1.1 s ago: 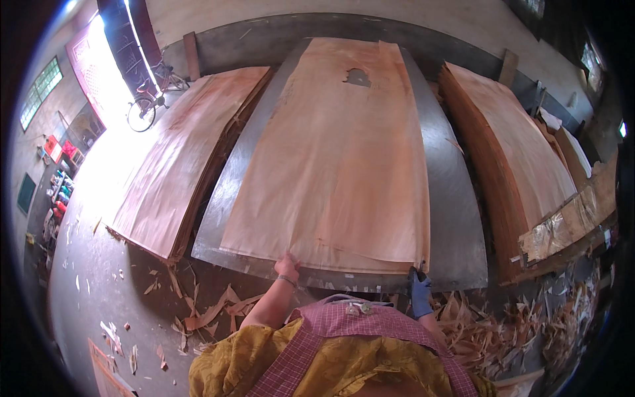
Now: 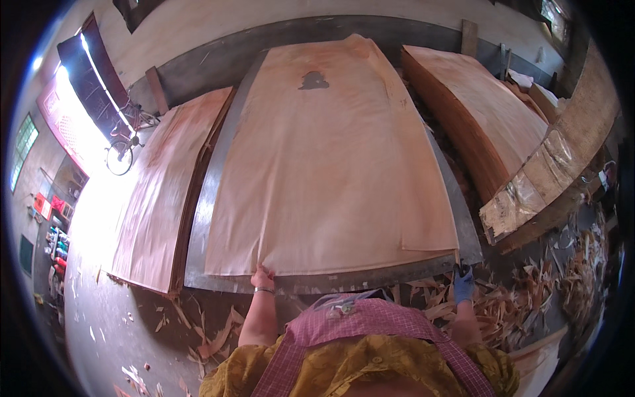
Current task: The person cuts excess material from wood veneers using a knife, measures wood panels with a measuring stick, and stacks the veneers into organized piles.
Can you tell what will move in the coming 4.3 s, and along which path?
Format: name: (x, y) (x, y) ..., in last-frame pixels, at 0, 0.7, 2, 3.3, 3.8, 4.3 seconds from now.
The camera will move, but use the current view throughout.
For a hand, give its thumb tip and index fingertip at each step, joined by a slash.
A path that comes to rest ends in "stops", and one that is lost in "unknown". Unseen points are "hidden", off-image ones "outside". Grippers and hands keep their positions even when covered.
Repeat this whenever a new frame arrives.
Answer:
large wood veneer sheet with a hole: (325, 154) (315, 151) (320, 159) (409, 174) stops
small dark knife: (460, 267) (438, 232) (399, 263) (547, 354) (538, 322) (540, 221)
left hand: (260, 261)/(263, 265) (239, 261)/(245, 266) (213, 258)/(216, 261) (599, 252)/(607, 217) (587, 182)/(587, 159) (569, 127)/(564, 109)
right hand: (457, 266)/(464, 265) (433, 236)/(440, 238) (391, 265)/(392, 272) (542, 352)/(541, 349) (539, 319)/(533, 319) (538, 224)/(535, 225)

